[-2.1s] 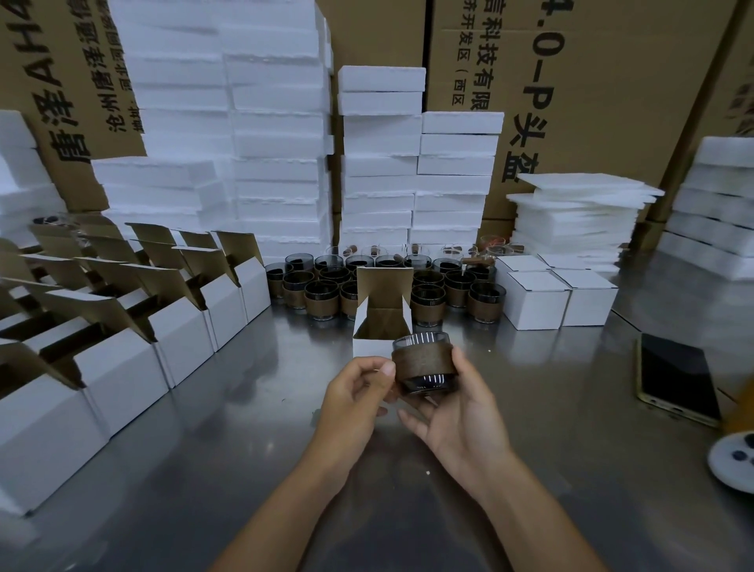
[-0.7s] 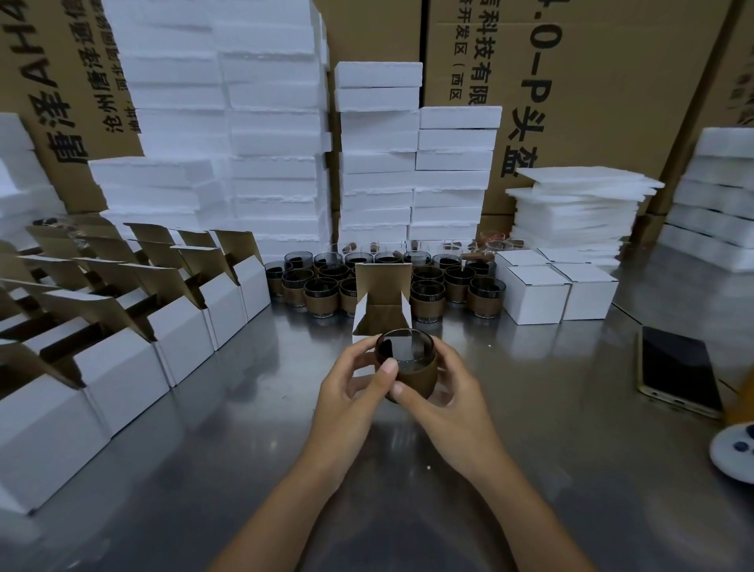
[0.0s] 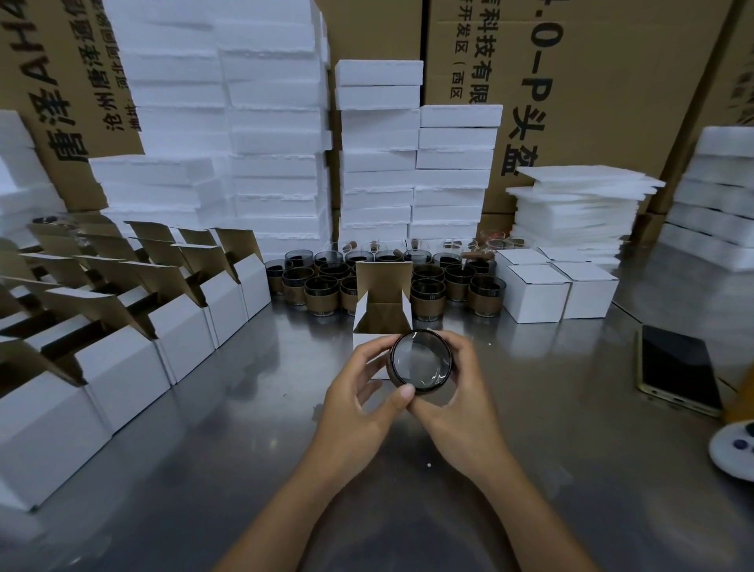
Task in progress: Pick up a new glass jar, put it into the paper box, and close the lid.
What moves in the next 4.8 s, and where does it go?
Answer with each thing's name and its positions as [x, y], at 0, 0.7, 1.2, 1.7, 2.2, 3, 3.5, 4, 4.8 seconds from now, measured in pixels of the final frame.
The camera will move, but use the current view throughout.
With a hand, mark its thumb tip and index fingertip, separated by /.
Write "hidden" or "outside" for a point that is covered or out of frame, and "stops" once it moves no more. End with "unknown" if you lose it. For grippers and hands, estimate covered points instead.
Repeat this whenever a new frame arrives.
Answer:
glass jar with brown sleeve: [421, 361] [425, 365] [422, 378] [433, 359] [439, 349] [435, 333] [437, 331] [439, 331] [426, 337]
white paper box: [382, 321] [382, 321] [382, 321] [382, 321] [382, 321] [394, 343] [416, 369] [422, 377] [412, 378]
left hand: [414, 387]/[404, 341] [400, 369]/[403, 341] [407, 375]/[403, 338] [399, 366]/[400, 336] [374, 354]/[373, 318] [403, 375]/[397, 374] [410, 375]/[402, 378] [405, 378]/[401, 381] [418, 388]/[403, 387]
right hand: [399, 393]/[422, 340] [421, 350]/[411, 350] [432, 347]/[400, 363] [419, 357]/[442, 338] [404, 374]/[449, 327] [412, 361]/[456, 302] [408, 359]/[463, 293] [414, 358]/[449, 307] [413, 365]/[417, 345]

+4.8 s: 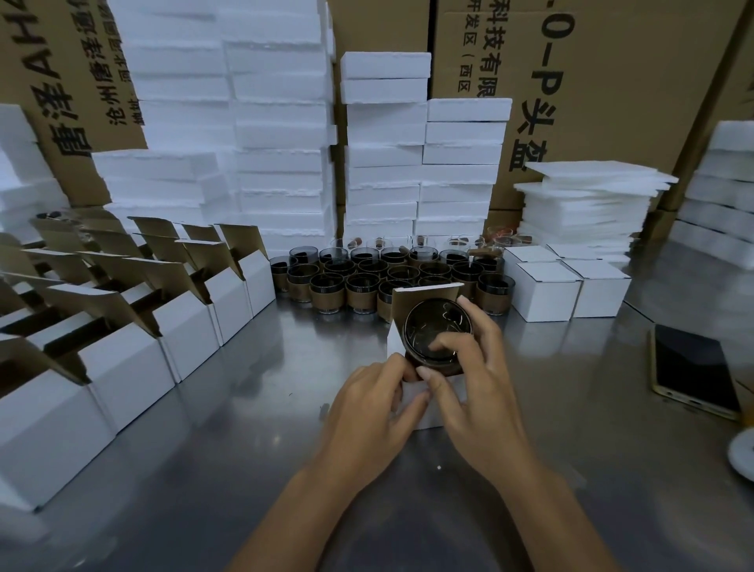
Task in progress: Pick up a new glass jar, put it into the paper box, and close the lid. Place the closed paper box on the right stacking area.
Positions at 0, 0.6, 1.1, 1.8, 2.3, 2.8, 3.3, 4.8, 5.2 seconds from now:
glass jar with brown sleeve: [437, 336] [423, 359] hidden hidden hidden hidden hidden hidden hidden
white paper box: [424, 380] [425, 374] [424, 378] [424, 386] [416, 383] [415, 383] [439, 369] [619, 311] [619, 311]
left hand: [429, 388]/[413, 387] [426, 381]/[410, 383] [407, 357]/[372, 311] [381, 337]/[399, 342] [382, 362]/[391, 335] [390, 361]/[383, 322] [395, 364]/[391, 337] [395, 355]/[394, 341] [380, 371]/[386, 360]
right hand: [424, 365]/[428, 345] [426, 364]/[421, 381] [439, 361]/[447, 316] [436, 345]/[434, 330] [424, 363]/[420, 352] [407, 370]/[419, 342] [425, 396]/[463, 332] [593, 308]/[633, 269] [467, 408]/[459, 404]

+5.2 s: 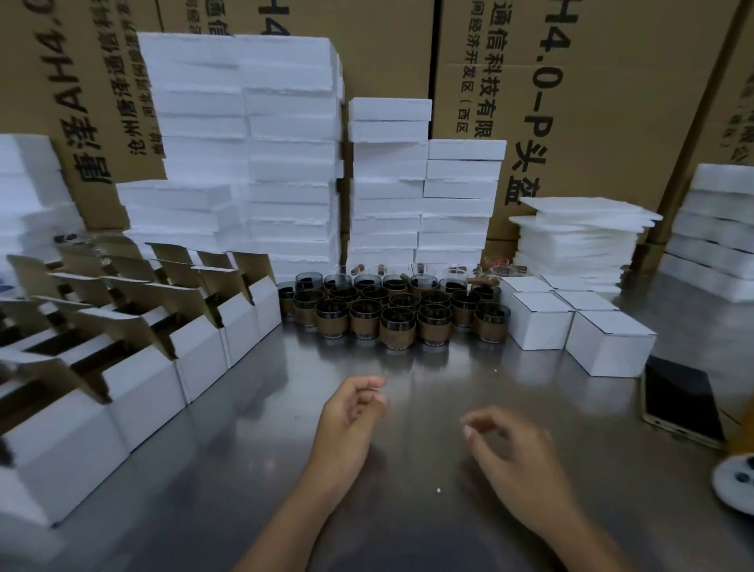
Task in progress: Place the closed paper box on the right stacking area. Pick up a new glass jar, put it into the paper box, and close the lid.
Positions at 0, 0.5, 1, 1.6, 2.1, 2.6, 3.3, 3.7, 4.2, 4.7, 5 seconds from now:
white paper box: [49, 442] [49, 442] [44, 447] [238, 369] [388, 357] [393, 373] [393, 365] stops
glass jar with brown sleeve: [434, 324] [434, 324] [434, 324] [434, 324] [434, 324] [434, 324] [440, 329] [481, 344] [432, 406] [428, 420] [434, 406]
left hand: [383, 396]/[388, 385] [270, 410]/[275, 401] [49, 453]/[29, 414] [286, 418]/[279, 379] [433, 413]/[431, 377] [414, 405]/[415, 394] [407, 400]/[413, 369] [395, 400]/[405, 382] [399, 401]/[408, 386] [415, 419]/[413, 397] [411, 416]/[405, 396]
right hand: [464, 434]/[457, 429] [489, 437]/[483, 440] [489, 444]/[482, 444] [485, 440]/[478, 441] [475, 439]/[478, 445] [459, 402]/[454, 403] [424, 336]/[445, 329] [465, 335]/[506, 324] [440, 395]/[430, 387] [420, 422]/[422, 394] [449, 395]/[422, 397]

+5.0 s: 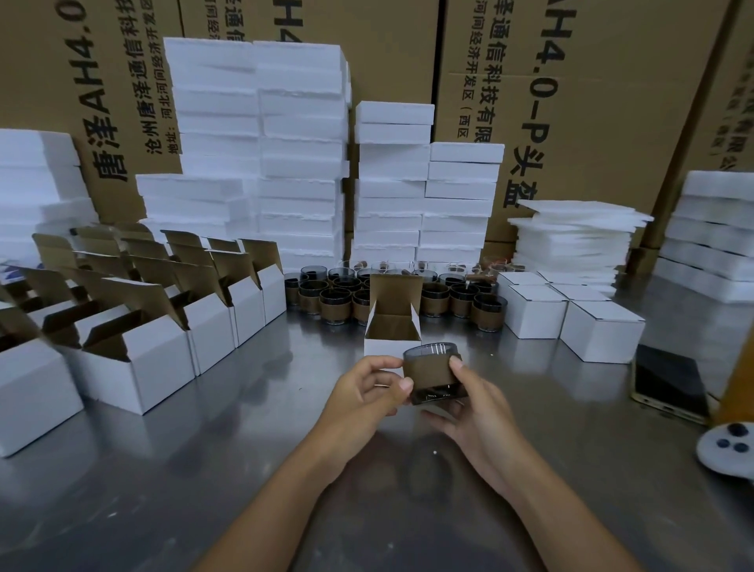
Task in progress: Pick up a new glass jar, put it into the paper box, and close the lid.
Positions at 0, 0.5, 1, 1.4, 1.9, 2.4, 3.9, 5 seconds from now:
white paper box: [392, 330] [392, 330] [392, 330] [392, 330] [392, 330] [392, 330] [392, 330] [427, 376]
glass jar with brown sleeve: [432, 373] [432, 374] [437, 380] [435, 384] [428, 372] [425, 373] [443, 354] [446, 339]
left hand: [410, 380]/[406, 363] [412, 382]/[404, 368] [404, 363]/[426, 369] [406, 366]/[430, 369] [419, 394]/[412, 349] [425, 394]/[410, 348] [375, 355]/[388, 333] [422, 380]/[413, 378]
right hand: [446, 360]/[421, 365] [448, 358]/[417, 364] [414, 384]/[441, 347] [401, 399]/[440, 353] [403, 402]/[436, 350] [408, 401]/[433, 342] [436, 369]/[460, 346] [434, 364]/[467, 334]

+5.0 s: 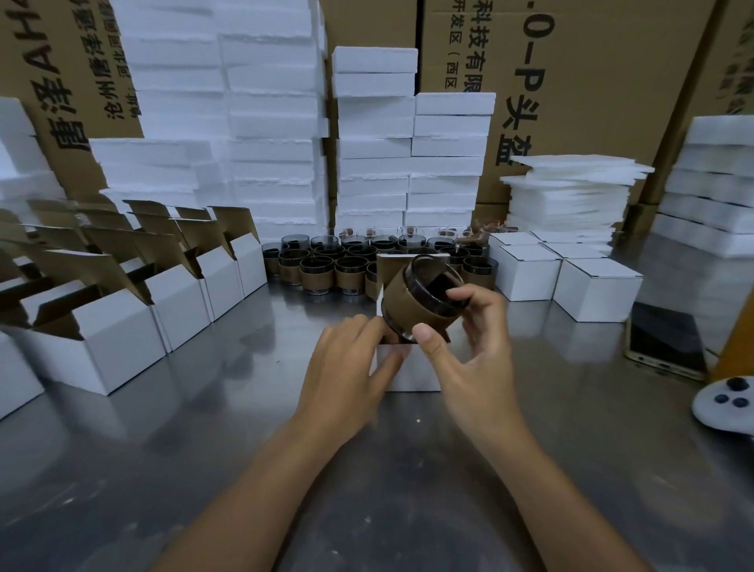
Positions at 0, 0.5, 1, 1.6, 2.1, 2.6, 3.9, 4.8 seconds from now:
white paper box: [409, 342] [418, 361] [418, 364] [412, 357] [417, 363] [416, 369] [413, 370] [491, 319]
glass jar with brown sleeve: [424, 300] [426, 296] [426, 313] [410, 344] [414, 345] hidden hidden hidden
left hand: [403, 346]/[393, 345] [415, 356]/[401, 357] [424, 366]/[399, 358] [419, 364]/[390, 362] [383, 324]/[361, 294] [394, 336]/[399, 312] [382, 342]/[385, 306] [377, 337]/[381, 320]
right hand: [413, 328]/[446, 293] [420, 319]/[446, 287] [415, 340]/[411, 313] [416, 338]/[419, 361] [437, 326]/[454, 298] [437, 332]/[432, 318] [432, 338]/[417, 323] [479, 318]/[502, 296]

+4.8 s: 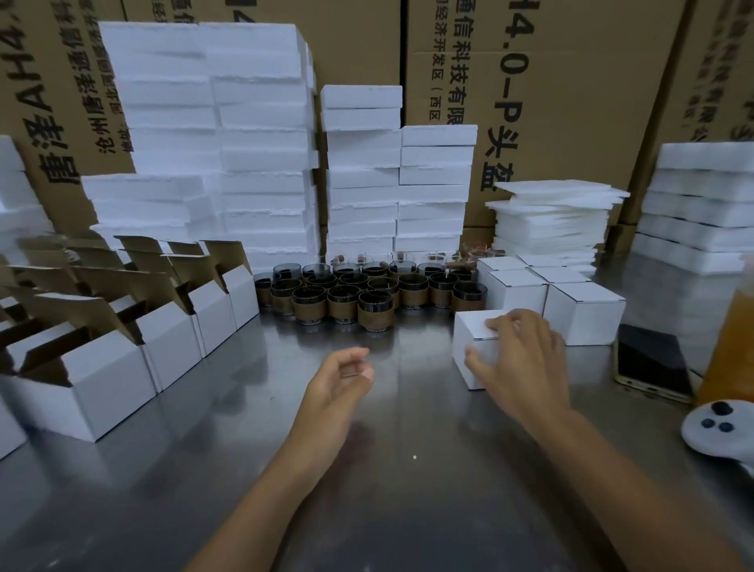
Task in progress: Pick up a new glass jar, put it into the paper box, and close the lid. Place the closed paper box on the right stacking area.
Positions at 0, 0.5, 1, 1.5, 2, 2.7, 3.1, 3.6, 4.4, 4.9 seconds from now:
white paper box: [483, 347] [530, 316] [539, 315] stops
white paper box: [85, 377] [85, 377] [85, 377] [85, 377] [123, 366] [334, 330] [333, 318] [335, 333] stops
glass jar with brown sleeve: [375, 313] [375, 313] [375, 313] [375, 313] [375, 313] [375, 313] [375, 313] [395, 324] [393, 357] [400, 346]
left hand: [371, 371]/[375, 353] [378, 366]/[383, 353] [356, 365]/[363, 356] [89, 363]/[53, 346] [154, 373]/[140, 362] [367, 363]/[353, 358] [373, 339]/[371, 345] [390, 354]/[389, 342] [376, 355]/[396, 354] [369, 349]/[387, 344]
right hand: [471, 347]/[492, 323] [524, 312]/[540, 300] [455, 376]/[455, 353] [453, 386]/[448, 388] [454, 389]/[450, 392] [442, 382]/[440, 385] [381, 322]/[382, 288] [380, 328]/[405, 323] [407, 338]/[383, 345] [411, 337]/[393, 344]

